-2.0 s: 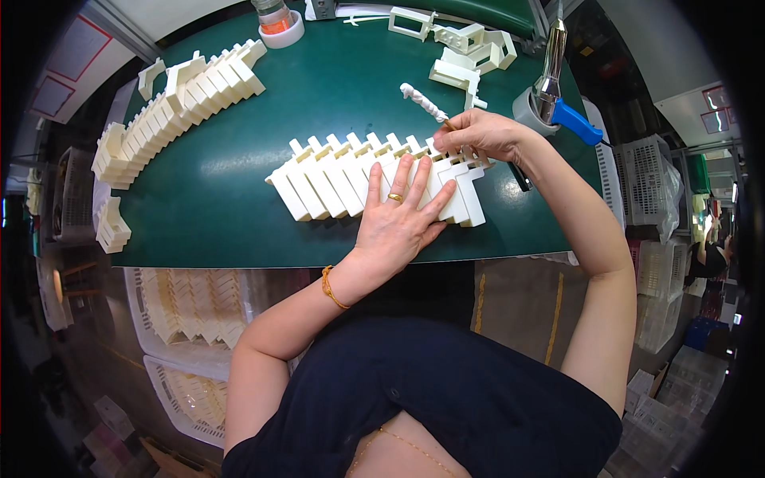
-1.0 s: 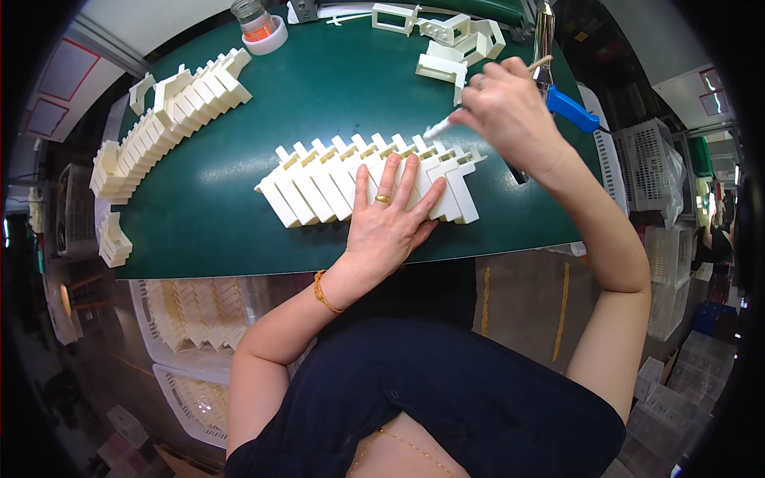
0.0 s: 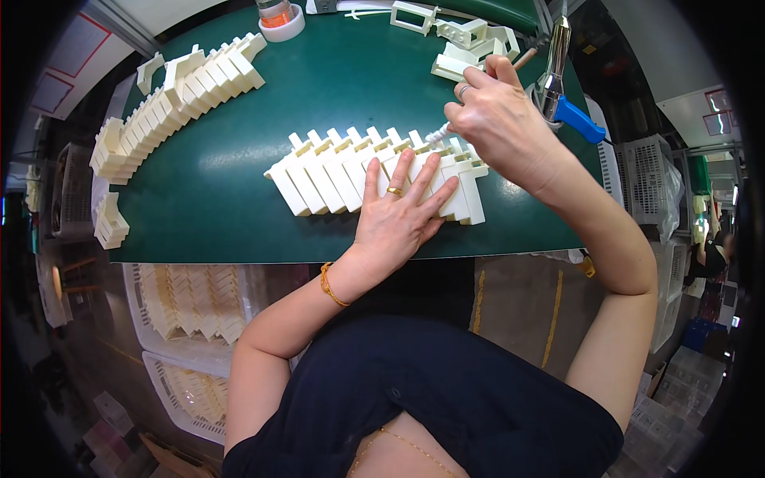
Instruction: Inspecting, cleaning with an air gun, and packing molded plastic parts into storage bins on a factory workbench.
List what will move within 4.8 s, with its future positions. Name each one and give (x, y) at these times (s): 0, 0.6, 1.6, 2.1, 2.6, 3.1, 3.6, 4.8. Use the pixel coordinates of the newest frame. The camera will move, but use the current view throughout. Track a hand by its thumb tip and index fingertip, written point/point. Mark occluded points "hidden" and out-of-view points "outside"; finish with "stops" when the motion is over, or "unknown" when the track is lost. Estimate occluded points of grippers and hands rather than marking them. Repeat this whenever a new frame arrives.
wooden swab with white wrapped tip: (476, 100) (502, 121) (537, 150) (537, 150) (543, 154) (505, 150) (509, 139) (494, 129)
right hand: (456, 129)/(469, 118) (482, 141)/(501, 129) (541, 156)/(546, 145) (500, 151)/(496, 143) (496, 115)/(491, 121) (502, 150)/(499, 151) (489, 141)/(491, 141) (473, 152)/(467, 152)

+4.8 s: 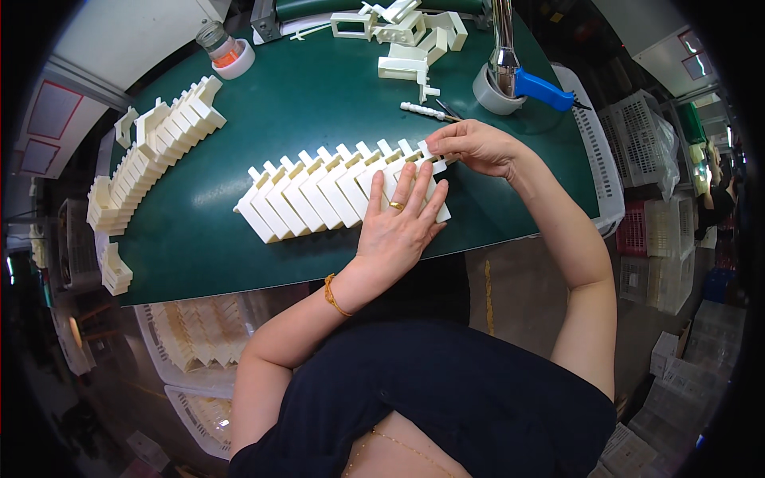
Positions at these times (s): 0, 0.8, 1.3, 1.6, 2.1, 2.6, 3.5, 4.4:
nested stack of cream plastic parts: (343, 191) (343, 192) (344, 191) (344, 191) (342, 194) (349, 183) (460, 278) (505, 285)
yellow air blow gun: (591, 239) (591, 239) (591, 239) (591, 239) (591, 239) (591, 239) (591, 239) (612, 255)
right hand: (431, 147)/(427, 149) (429, 148)/(425, 149) (429, 149)/(425, 147) (424, 139)/(423, 144) (482, 144)/(472, 144) (429, 184)/(425, 181) (479, 277)/(464, 264) (595, 245)/(601, 241)

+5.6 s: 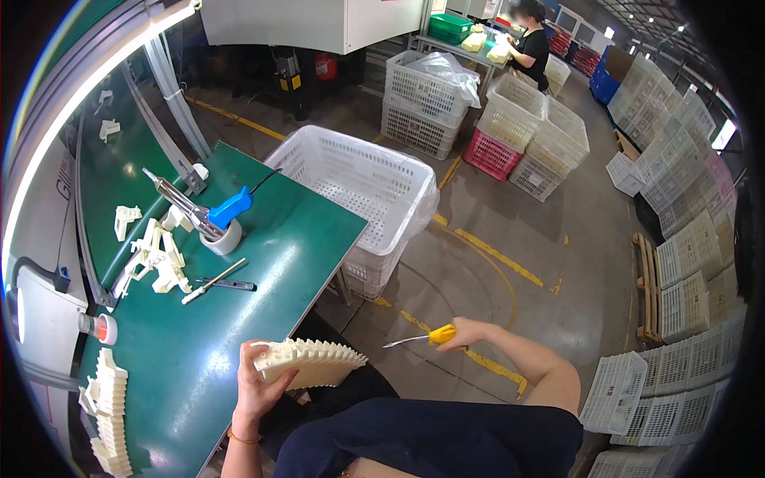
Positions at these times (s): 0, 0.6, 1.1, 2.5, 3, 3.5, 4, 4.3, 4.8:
nested stack of cream plastic parts: (308, 362) (306, 368) (305, 359) (286, 375) (253, 413) outside outside outside outside
yellow air blow gun: (441, 335) (401, 312) (408, 220) (404, 233) stops
left hand: (293, 374)/(267, 351) (291, 381)/(263, 361) (291, 374)/(263, 352) (266, 393)/(231, 380) (243, 443)/(210, 442) outside outside outside outside
right hand: (442, 352)/(448, 347) (393, 336)/(398, 331) (399, 227)/(406, 229) (347, 376)/(345, 354) (319, 366)/(311, 359) outside outside outside outside

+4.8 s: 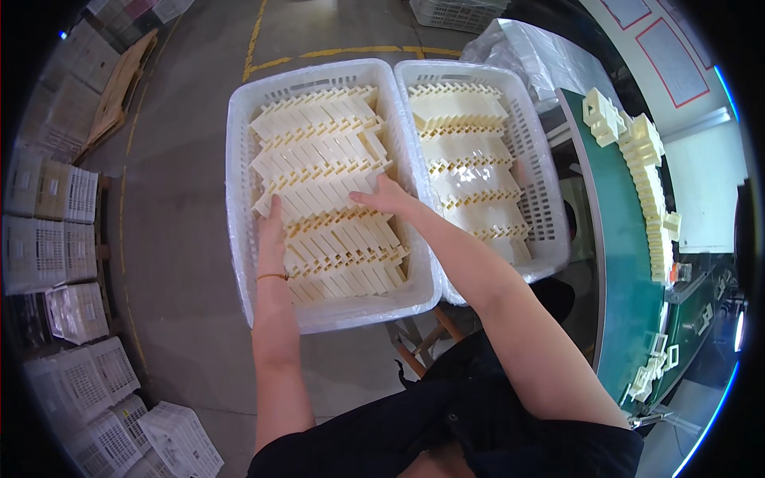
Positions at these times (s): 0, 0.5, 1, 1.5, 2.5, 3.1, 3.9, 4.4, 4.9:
nested stack of cream plastic parts: (323, 191) (318, 190) (340, 190) stops
nested stack of cream plastic parts: (659, 239) (659, 239) (659, 239) (659, 239) (659, 239) (659, 239) (659, 259) stops
small bunch of cream plastic parts: (643, 140) (643, 140) (643, 140) (643, 140) (662, 155) (653, 293) (655, 284) stops
left hand: (274, 195)/(273, 203) (274, 197)/(267, 198) (274, 198)/(260, 209) (587, 195)/(588, 181) (663, 177)/(651, 141) (656, 295)/(655, 276) (636, 303)/(648, 288) (634, 284)/(647, 268) (642, 275)/(644, 241)
right hand: (352, 199)/(377, 181) (348, 201)/(369, 186) (528, 274)/(538, 260) (639, 306)/(637, 301) (670, 235)/(666, 231) (652, 312)/(649, 308) (655, 300)/(649, 293) stops

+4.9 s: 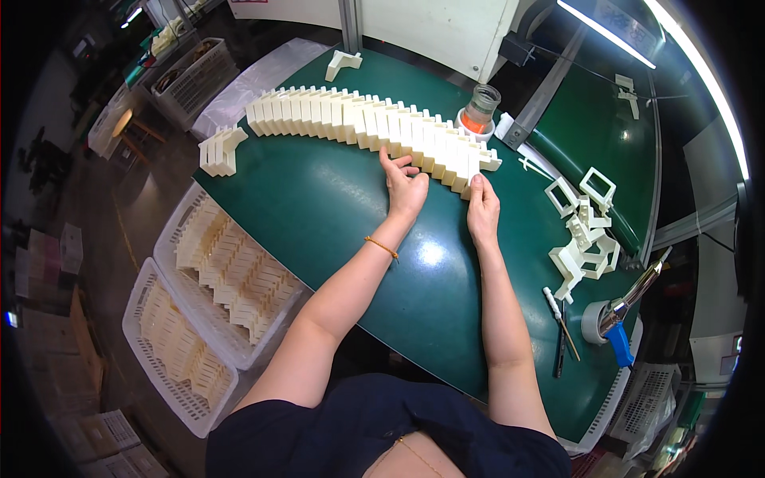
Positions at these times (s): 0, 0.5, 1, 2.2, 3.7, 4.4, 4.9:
nested stack of cream plastic parts: (418, 140) (418, 139) (418, 140) (448, 314) (455, 316) stops
chrome heat gun with blue handle: (614, 314) (614, 314) (614, 314) (614, 314) (594, 428) (595, 421) (593, 411)
left hand: (423, 177)/(390, 148) (390, 163)/(382, 143) (370, 125)/(357, 128) (366, 260)/(369, 249) (336, 222)/(358, 219) unknown
right hand: (478, 178)/(473, 174) (480, 178)/(475, 174) (475, 172)/(473, 171) (610, 350)/(636, 332) (581, 452)/(587, 438) (581, 444)/(586, 429) (581, 434)/(584, 420)

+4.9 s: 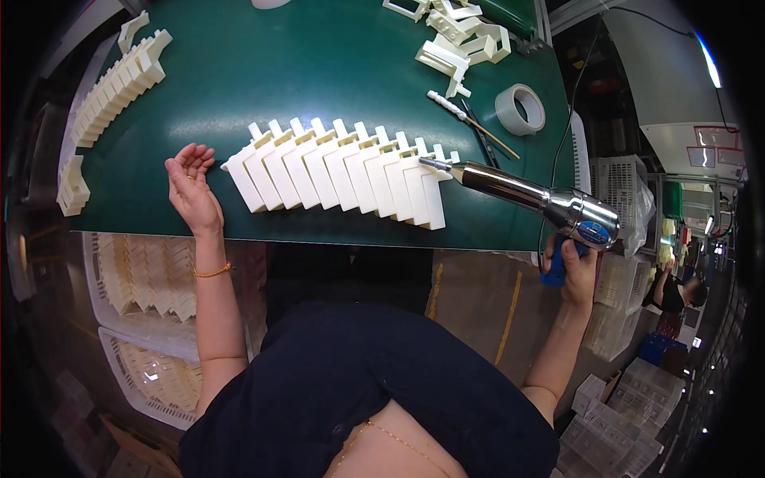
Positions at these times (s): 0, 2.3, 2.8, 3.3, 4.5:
chrome heat gun with blue handle: (567, 209) (494, 158) (472, 143) (453, 131) (589, 245)
right hand: (567, 242)/(561, 225) (514, 196)/(504, 176) (495, 180)/(486, 164) (477, 172)/(470, 148) (593, 278)/(586, 260)

